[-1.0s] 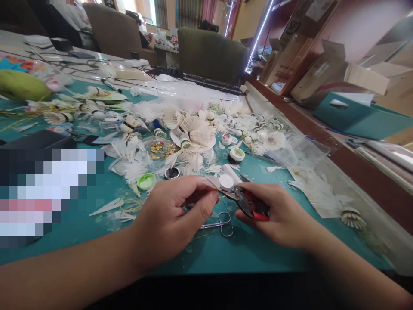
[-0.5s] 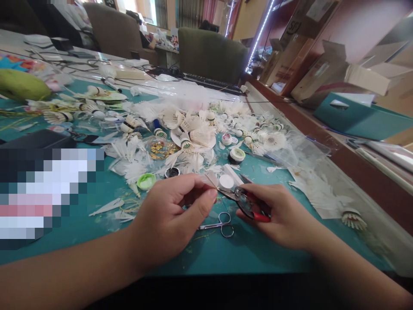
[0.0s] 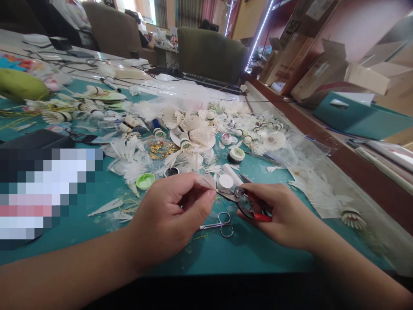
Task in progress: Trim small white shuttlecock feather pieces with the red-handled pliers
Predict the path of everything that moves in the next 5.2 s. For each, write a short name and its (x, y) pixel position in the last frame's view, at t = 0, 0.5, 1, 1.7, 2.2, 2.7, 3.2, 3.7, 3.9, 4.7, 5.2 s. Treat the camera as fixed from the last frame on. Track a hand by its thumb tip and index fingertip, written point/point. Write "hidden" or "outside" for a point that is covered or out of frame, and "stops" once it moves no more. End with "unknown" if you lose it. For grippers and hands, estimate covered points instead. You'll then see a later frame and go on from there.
red-handled pliers: (247, 203) (247, 203) (247, 205) (244, 207) (244, 205) (251, 206) (253, 212) (251, 216) (247, 215) (243, 209) (250, 204)
white feather piece on yellow wire stem: (210, 183) (211, 183) (211, 183) (209, 183) (209, 182) (215, 176) (217, 179) (214, 182) (211, 181) (212, 178) (219, 182)
left hand: (210, 192)/(214, 204) (212, 191)/(219, 201) (213, 190)/(218, 200) (211, 190)/(214, 202) (211, 190)/(215, 202) (205, 174)/(220, 183) (223, 190)/(242, 200) (229, 197)/(243, 208) (219, 194)/(234, 193) (220, 193)/(222, 213) (217, 197)/(212, 219)
right hand: (246, 214)/(251, 213) (240, 217)/(244, 211) (231, 227)/(241, 216) (240, 220)/(244, 220) (238, 218)/(241, 217) (237, 225)/(240, 218) (242, 242)/(243, 233) (234, 242)/(245, 233) (227, 241)/(246, 234) (223, 232)/(236, 223) (240, 221)/(240, 208)

